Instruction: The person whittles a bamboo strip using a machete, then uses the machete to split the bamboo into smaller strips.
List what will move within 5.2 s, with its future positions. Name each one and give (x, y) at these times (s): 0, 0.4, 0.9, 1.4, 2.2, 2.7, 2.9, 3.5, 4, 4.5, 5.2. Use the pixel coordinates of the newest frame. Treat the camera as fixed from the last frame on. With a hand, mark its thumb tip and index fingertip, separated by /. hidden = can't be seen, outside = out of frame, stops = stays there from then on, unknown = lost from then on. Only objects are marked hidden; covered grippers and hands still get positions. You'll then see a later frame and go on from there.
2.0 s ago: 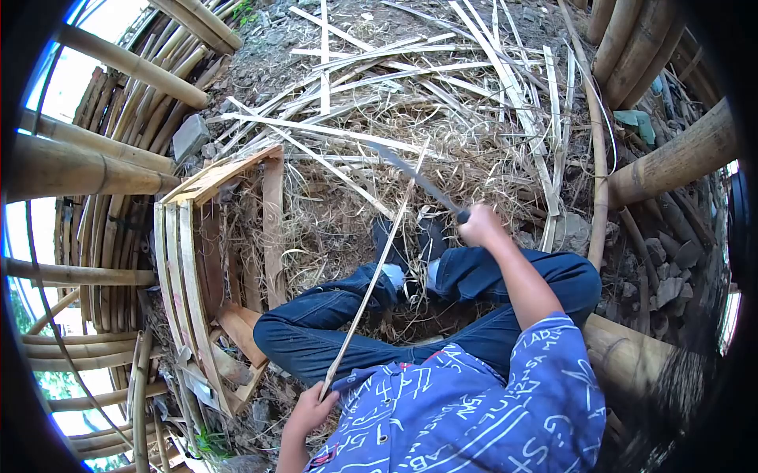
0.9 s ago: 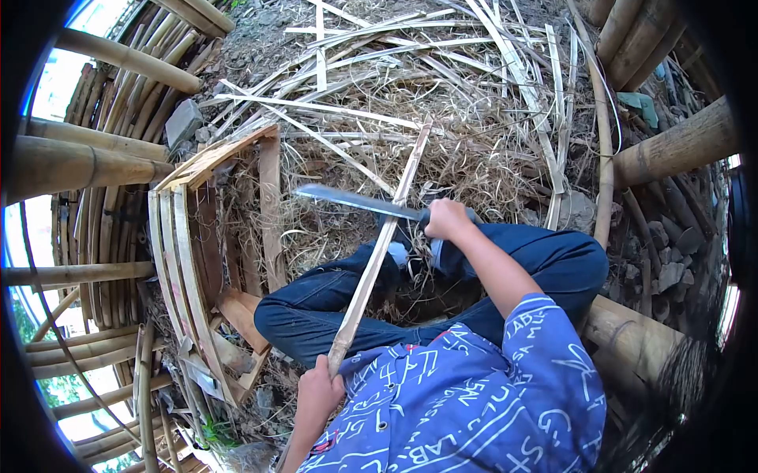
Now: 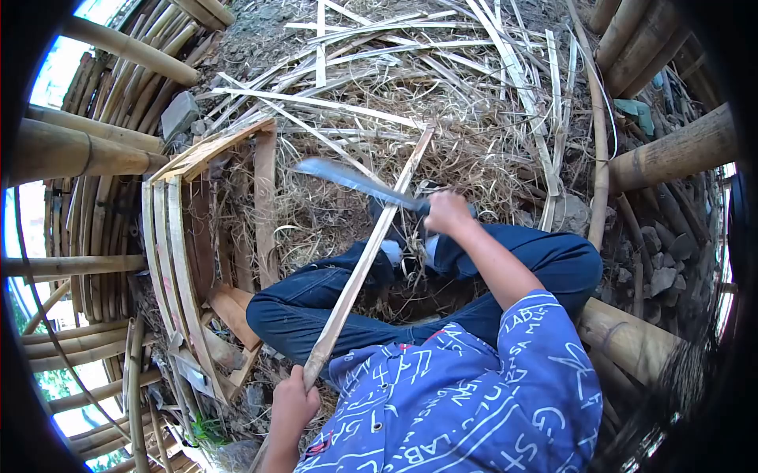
machete with dark handle: (377, 190) (441, 146) (427, 139) (333, 258) (393, 187) (399, 172) (392, 170) (398, 170) (415, 160) (396, 188) (415, 170)
long bamboo strip: (366, 260) (362, 280) (356, 229) (382, 235) (382, 255) (373, 264) (370, 259) (367, 266) (372, 275) (371, 271) (367, 280)
left hand: (309, 386)/(301, 379) (288, 412)/(281, 406) (306, 355)/(290, 358) (346, 342)/(346, 351) (347, 363)/(351, 374) (334, 380)/(340, 391) (331, 374)/(337, 386) (328, 390)/(329, 394) (324, 399)/(323, 402) (311, 394)/(315, 403) (298, 407)/(296, 414)
right hand: (433, 215)/(434, 207) (470, 177)/(479, 173) (458, 195)/(461, 193) (400, 295)/(397, 284) (447, 216)/(451, 208) (451, 192)/(455, 184) (438, 201)/(443, 192) (450, 193)/(454, 186) (458, 188)/(463, 182) (453, 203)/(454, 194) (468, 191)/(470, 183)

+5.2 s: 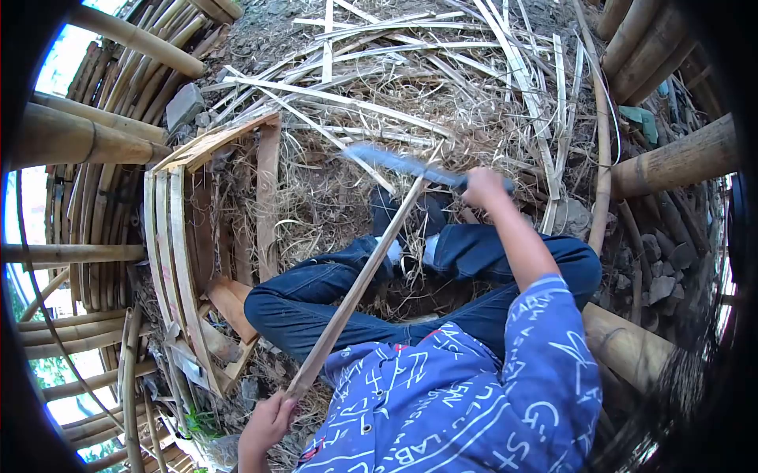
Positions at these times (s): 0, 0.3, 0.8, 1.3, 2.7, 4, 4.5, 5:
machete with dark handle: (418, 169) (430, 146) (482, 140) (459, 147) (451, 187) (440, 174) (367, 231) (427, 152)
long bamboo strip: (366, 277) (359, 277) (372, 278) (339, 175) (413, 203) (393, 245) (397, 235) (395, 259)
left hand: (293, 402)/(290, 408) (287, 405)/(284, 410) (274, 410)/(273, 414) (266, 326)/(269, 330) (400, 297)/(393, 302) (360, 324)/(355, 327) (361, 333)/(355, 336) (342, 373)/(335, 372)
right hand: (470, 192)/(473, 184) (471, 178)/(475, 172) (506, 169)/(512, 166) (496, 202)/(503, 201) (455, 241)/(460, 243) (478, 208)/(485, 204) (433, 236)/(432, 227) (472, 193)/(475, 188)

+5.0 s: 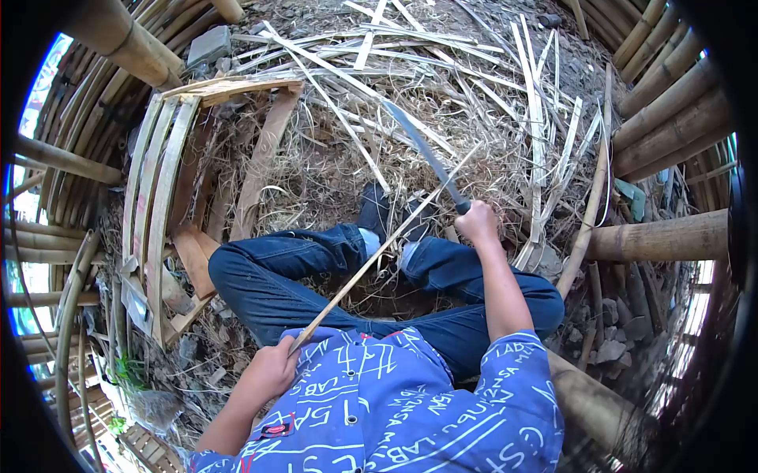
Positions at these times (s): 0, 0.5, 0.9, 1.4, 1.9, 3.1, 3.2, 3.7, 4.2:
machete with dark handle: (434, 163) (482, 157) (411, 174) (500, 152) (532, 168) (353, 238) (368, 214) (354, 212) (394, 183)
long bamboo strip: (381, 251) (378, 275) (369, 244) (335, 187) (394, 154) (409, 194) (403, 198) (408, 204) (417, 202)
left hand: (301, 350)/(293, 348) (285, 370)/(276, 367) (283, 346)/(279, 344) (257, 328)/(259, 332) (318, 279)/(316, 289) (361, 307)/(356, 291) (359, 312)/(354, 297) (356, 318)/(351, 302) (357, 321)/(351, 304)
right hand: (464, 212)/(467, 209) (502, 201)/(509, 200) (461, 221)/(461, 213) (522, 215)/(527, 217) (498, 218)/(499, 224) (416, 263)/(425, 249) (432, 250)/(434, 237) (416, 250)/(418, 240) (436, 241)/(442, 235)

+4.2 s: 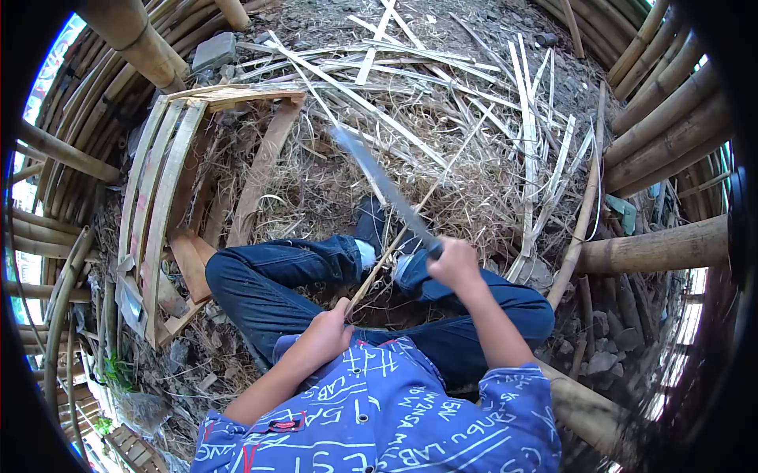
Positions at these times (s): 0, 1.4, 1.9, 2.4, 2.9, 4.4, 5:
machete with dark handle: (392, 196) (371, 211) (344, 243) (362, 240) (470, 188) (384, 202) (348, 238)
long bamboo strip: (413, 214) (414, 209) (404, 195) (402, 202) (386, 189) (401, 219) (410, 230)
left hand: (353, 328)/(348, 312) (350, 338)/(343, 322) (346, 336)/(339, 318) (345, 334)/(337, 315) (333, 330)/(323, 317) (349, 325)/(341, 320) (351, 333)/(345, 328)
right hand: (430, 253)/(436, 247) (426, 267)/(426, 255) (421, 259)/(427, 245) (432, 251)/(437, 240) (497, 236)/(500, 230) (444, 249)/(452, 241) (423, 267)/(429, 259)

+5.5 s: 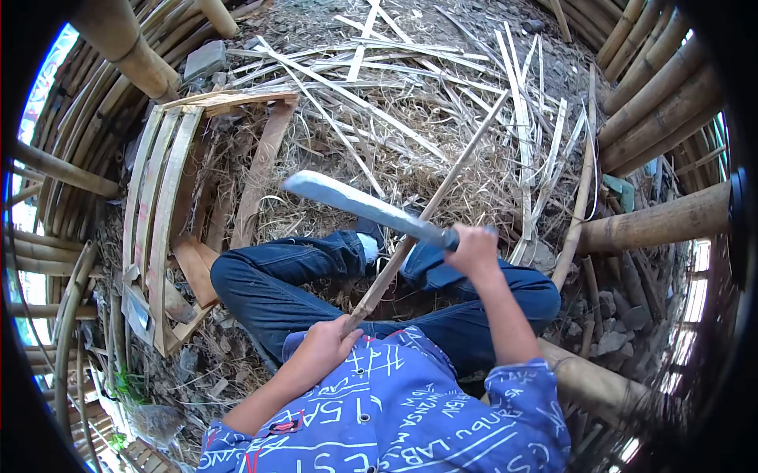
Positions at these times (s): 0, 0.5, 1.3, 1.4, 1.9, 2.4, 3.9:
machete with dark handle: (381, 213) (399, 191) (476, 145) (449, 154) (456, 154) (489, 149) (519, 145)
long bamboo strip: (423, 218) (429, 218) (430, 227) (427, 227) (432, 233) (449, 235) (456, 244)
left hand: (362, 330)/(355, 324) (354, 341)/(348, 333) (339, 360)/(337, 350) (340, 356)/(337, 347) (339, 363)/(335, 352) stops
right hand: (449, 244)/(455, 235) (466, 225)/(470, 215) (502, 202)/(506, 197) (488, 211)/(493, 204) (499, 211)/(501, 204) (524, 204)/(525, 200) (552, 198)/(557, 194)

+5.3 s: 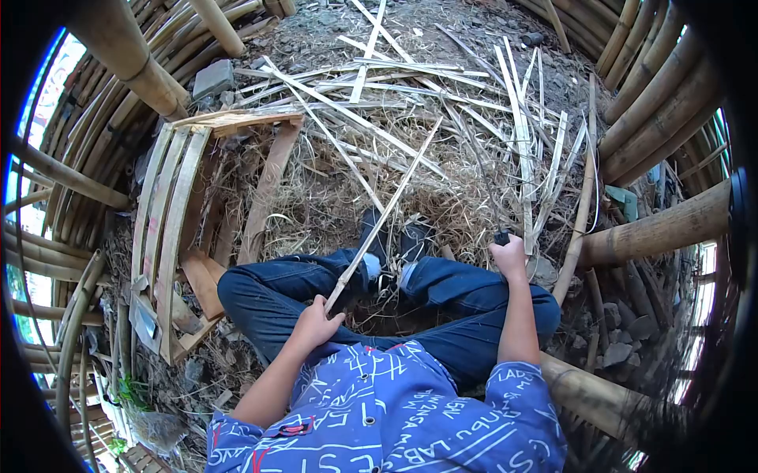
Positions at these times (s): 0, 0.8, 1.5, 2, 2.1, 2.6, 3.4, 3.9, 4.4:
machete with dark handle: (487, 189) (327, 262) (344, 256) (391, 202) (382, 203) (379, 210) (340, 224) (427, 219) (365, 194)
long bamboo strip: (379, 225) (369, 240) (371, 247) (370, 262) (369, 261) (371, 264) (371, 228) (391, 141) (440, 161)
left hand: (342, 311)/(326, 305) (326, 317)/(318, 315) (327, 320)/(315, 321) (314, 343)/(303, 345) (315, 342)/(304, 345) (311, 351)/(300, 352) (303, 355)/(309, 348) (317, 317)/(337, 300) (370, 292)/(366, 284)
right hand: (494, 241)/(497, 245) (377, 299)/(377, 286) (389, 293)/(391, 285) (430, 239)/(433, 235) (422, 244)/(427, 240) (419, 243)/(426, 237) (390, 283)/(393, 269) (429, 290)/(437, 290) (428, 275)/(435, 270)

